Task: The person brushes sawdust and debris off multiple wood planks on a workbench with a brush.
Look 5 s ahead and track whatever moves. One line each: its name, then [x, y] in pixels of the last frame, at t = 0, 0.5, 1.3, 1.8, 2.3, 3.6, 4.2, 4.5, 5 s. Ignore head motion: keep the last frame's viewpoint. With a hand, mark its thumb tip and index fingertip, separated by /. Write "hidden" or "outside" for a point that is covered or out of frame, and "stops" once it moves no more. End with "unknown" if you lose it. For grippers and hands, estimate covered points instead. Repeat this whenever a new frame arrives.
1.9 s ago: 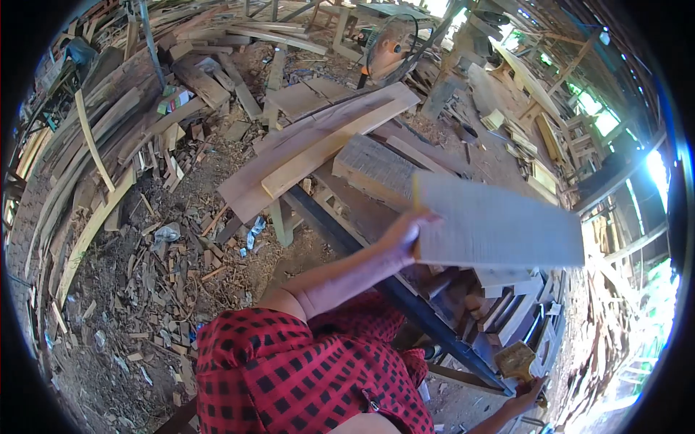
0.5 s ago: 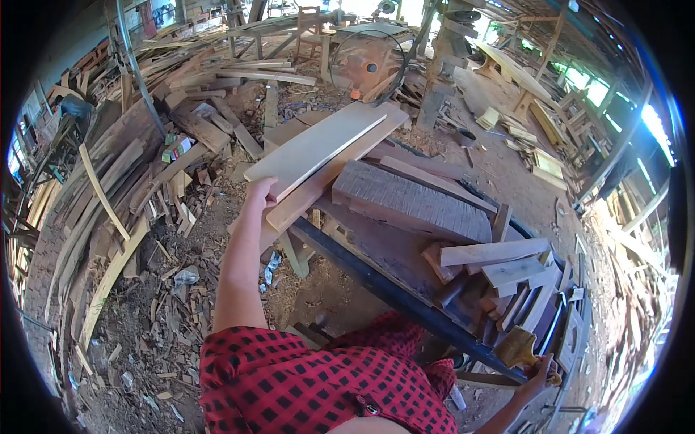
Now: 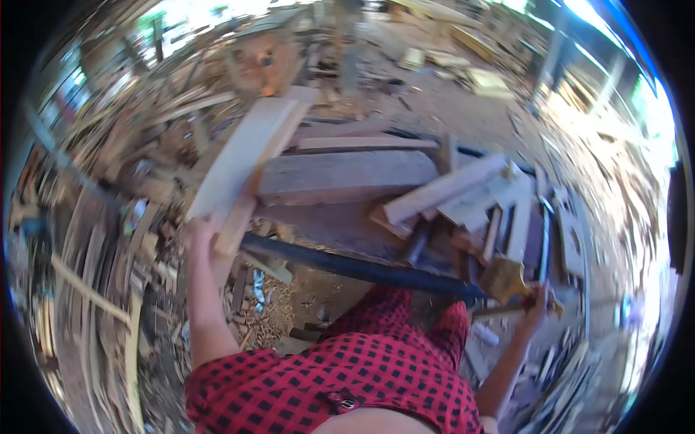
wide brush with yellow handle: [515, 285] [521, 307] [536, 363] [530, 346] [520, 340] [505, 248] [541, 250] [489, 265] [560, 271]
long narrow tan plank: [445, 188] [445, 188] [445, 188] [445, 188] [449, 185] [454, 241] [472, 243] [472, 244] [431, 182]
left hand: [215, 215]/[200, 225] [352, 235]/[341, 212] [380, 270]/[372, 238] [403, 232]/[383, 202] [410, 214]/[401, 205] [430, 228]/[435, 240] [428, 233]/[431, 244] [422, 230]/[428, 243] [347, 188]/[350, 197]
right hand: [542, 287]/[538, 288] [544, 306]/[538, 310] [555, 374]/[548, 374] [550, 351]/[543, 354] [538, 340]/[532, 343] [526, 237]/[526, 238] [547, 246]/[550, 248] [499, 265]/[504, 266] [582, 273]/[580, 277]

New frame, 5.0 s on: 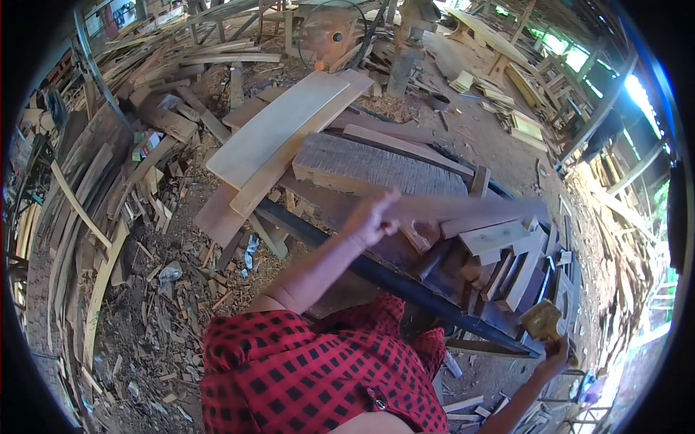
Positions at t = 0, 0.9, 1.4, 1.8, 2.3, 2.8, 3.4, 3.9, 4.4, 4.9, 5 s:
wide brush with yellow handle: [549, 328] [512, 322] [483, 353] [436, 351] [435, 353] [436, 351] [518, 331] [535, 305] [536, 299] [516, 305] [527, 306]
long narrow tan plank: [465, 209] [294, 124] [370, 152] stops
short narrow tan plank: [525, 276] [525, 276] [525, 276] [525, 276] [533, 271] [540, 277] [487, 290] [481, 287] [479, 287] [489, 290] [479, 288]
left hand: [394, 190]/[393, 200] [258, 157]/[238, 160] [408, 224]/[394, 185] [501, 309]/[508, 286] [524, 310]/[532, 274] [536, 280]/[537, 285] [468, 274]/[481, 289] [461, 267]/[472, 283] [464, 269]/[476, 288] stops
right hand: [568, 336]/[564, 338] [539, 341]/[529, 339] [509, 375]/[497, 368] [466, 371]/[452, 365] [463, 365]/[449, 362] [465, 368]/[451, 364] [537, 348]/[533, 342] [556, 310]/[555, 310] [533, 299]/[538, 293] [525, 295]/[526, 296] [540, 298]/[540, 299]

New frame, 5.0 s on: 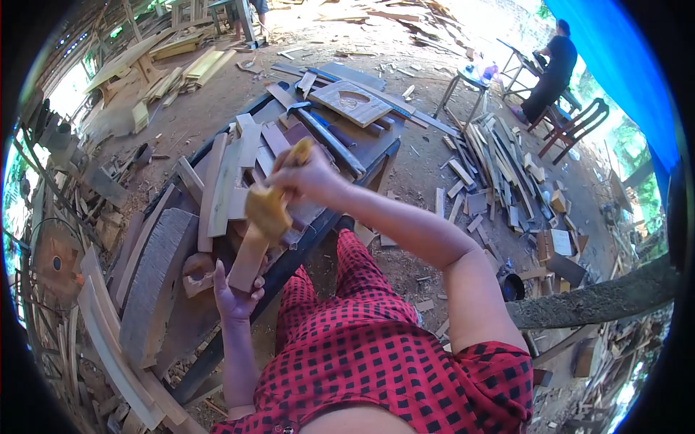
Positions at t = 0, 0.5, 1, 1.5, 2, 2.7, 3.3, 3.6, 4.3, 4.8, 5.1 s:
wide brush with yellow handle: [276, 199] [307, 134] [261, 236] [336, 133] [241, 221] [366, 145] [272, 236] [303, 187] [356, 181] [353, 189] [355, 194]
short narrow tan plank: [261, 233] [274, 209] [280, 218] [279, 220] [280, 220] [276, 217] [261, 208] [245, 228] [98, 346] [116, 355] [120, 354]
left hand: [225, 263]/[248, 251] [250, 273]/[246, 246] [258, 282]/[241, 260] [259, 282]/[242, 264] [259, 284]/[226, 258] [256, 275]/[243, 256] [232, 267]/[240, 264] [214, 271]/[232, 267] [111, 382]/[117, 373] [129, 387]/[138, 379] [137, 387]/[147, 383]
right hand: [271, 179]/[276, 176] [303, 139]/[306, 134] [243, 227]/[256, 218] [330, 117]/[334, 118] [240, 238]/[242, 225] [372, 132]/[375, 136] [269, 237]/[273, 228] [323, 174]/[321, 170] [396, 168]/[389, 167] [393, 175]/[385, 175] [395, 180]/[388, 181]

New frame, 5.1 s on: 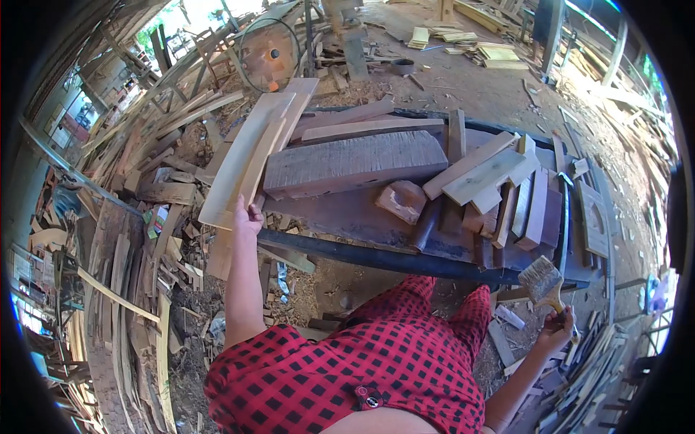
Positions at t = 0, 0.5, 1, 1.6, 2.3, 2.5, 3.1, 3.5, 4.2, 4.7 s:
wide brush with yellow handle: [546, 288] [551, 298] [559, 337] [553, 346] [558, 341] [570, 319] [554, 216] [486, 209] [601, 232] [537, 208]
flat grey stained plank: [483, 177] [483, 177] [483, 177] [491, 172] [492, 158] [503, 219] [492, 228] [499, 230] [514, 213] [493, 238]
left hand: [239, 192]/[252, 201] [319, 187]/[307, 177] [531, 245]/[535, 209] [484, 199]/[467, 166] [472, 172]/[475, 171] [482, 209]/[489, 210] [456, 207]/[481, 219] [454, 206]/[477, 213] [482, 223]/[496, 214] [465, 250]/[478, 213]
right hand: [572, 311]/[568, 306] [571, 320]/[569, 318] [570, 362]/[570, 358] [560, 371]/[561, 368] [567, 365]/[567, 364] [586, 344]/[586, 343] [547, 216]/[552, 211] [488, 189]/[494, 182] [611, 224]/[610, 228] [527, 212]/[537, 213]

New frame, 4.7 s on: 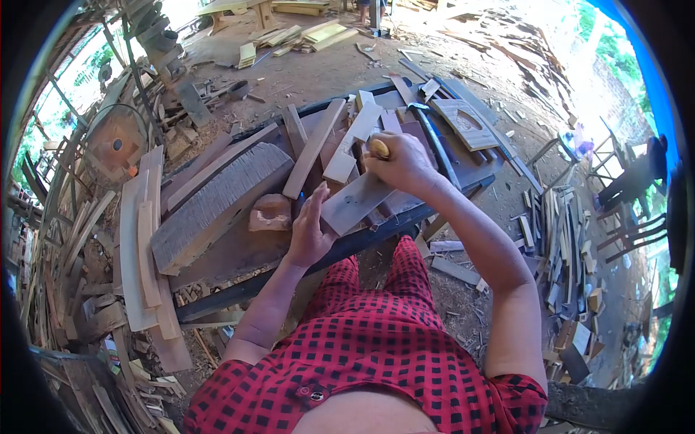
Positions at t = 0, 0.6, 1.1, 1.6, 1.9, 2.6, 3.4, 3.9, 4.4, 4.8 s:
wide brush with yellow handle: [377, 149] [391, 165] [422, 154] [469, 159] [469, 171] [445, 167] [485, 206] [477, 206] [406, 165] [397, 150]
flat grey stained plank: [363, 197] [374, 193] [375, 188] [336, 154] [166, 193] [128, 240] stops
narrow brown wooden slat: [313, 148] [313, 148] [313, 148] [313, 148] [313, 148] [313, 148] [313, 148] [320, 128] [360, 187] [359, 187]
left hand: [339, 224]/[326, 187] [342, 219]/[315, 182] [351, 222]/[354, 201] [303, 184]/[303, 177] [139, 239]/[143, 234] [131, 293]/[123, 298] [304, 191]/[286, 184] [298, 168]/[292, 174] [335, 215]/[323, 200] [334, 215]/[322, 200]
right hand: [369, 158]/[380, 153] [408, 138]/[411, 140] [439, 129]/[445, 131] [504, 149]/[502, 157] [501, 162]/[498, 164] [481, 159]/[480, 159] [521, 209]/[519, 208] [513, 204]/[512, 206] [433, 144]/[435, 146] [416, 126]/[421, 125]

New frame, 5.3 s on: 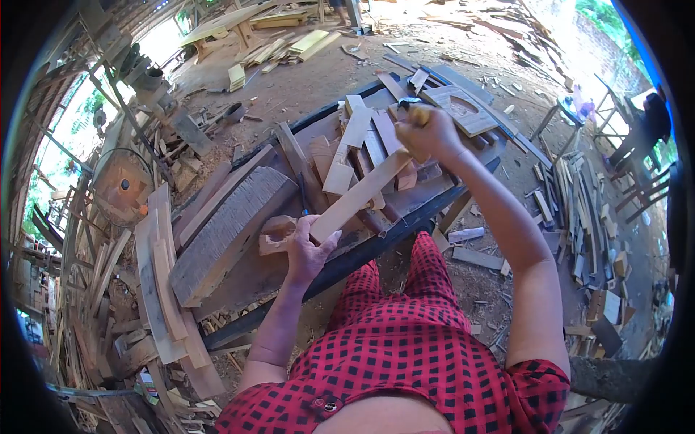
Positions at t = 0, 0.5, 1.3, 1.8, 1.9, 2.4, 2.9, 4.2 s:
wide brush with yellow handle: [413, 128] [356, 182] [364, 192] [402, 140] [423, 124] [363, 179] [388, 180] [480, 190]
narrow brown wooden slat: [362, 194] [354, 202] [356, 189] [350, 194] [353, 189] [344, 197] [178, 228] [150, 286]
left hand: [337, 233]/[323, 219] [341, 233]/[329, 218] [308, 214]/[336, 225] [301, 217]/[339, 225] [300, 216]/[339, 225] [300, 214]/[331, 225] [166, 271]/[180, 269] [346, 200]/[315, 179]
right hand: [405, 126]/[412, 126] [354, 160]/[361, 156] [359, 190]/[365, 184] [411, 118]/[419, 116] [422, 110]/[430, 111] [363, 184]/[366, 175] [423, 157]/[421, 157] [518, 188]/[517, 187]

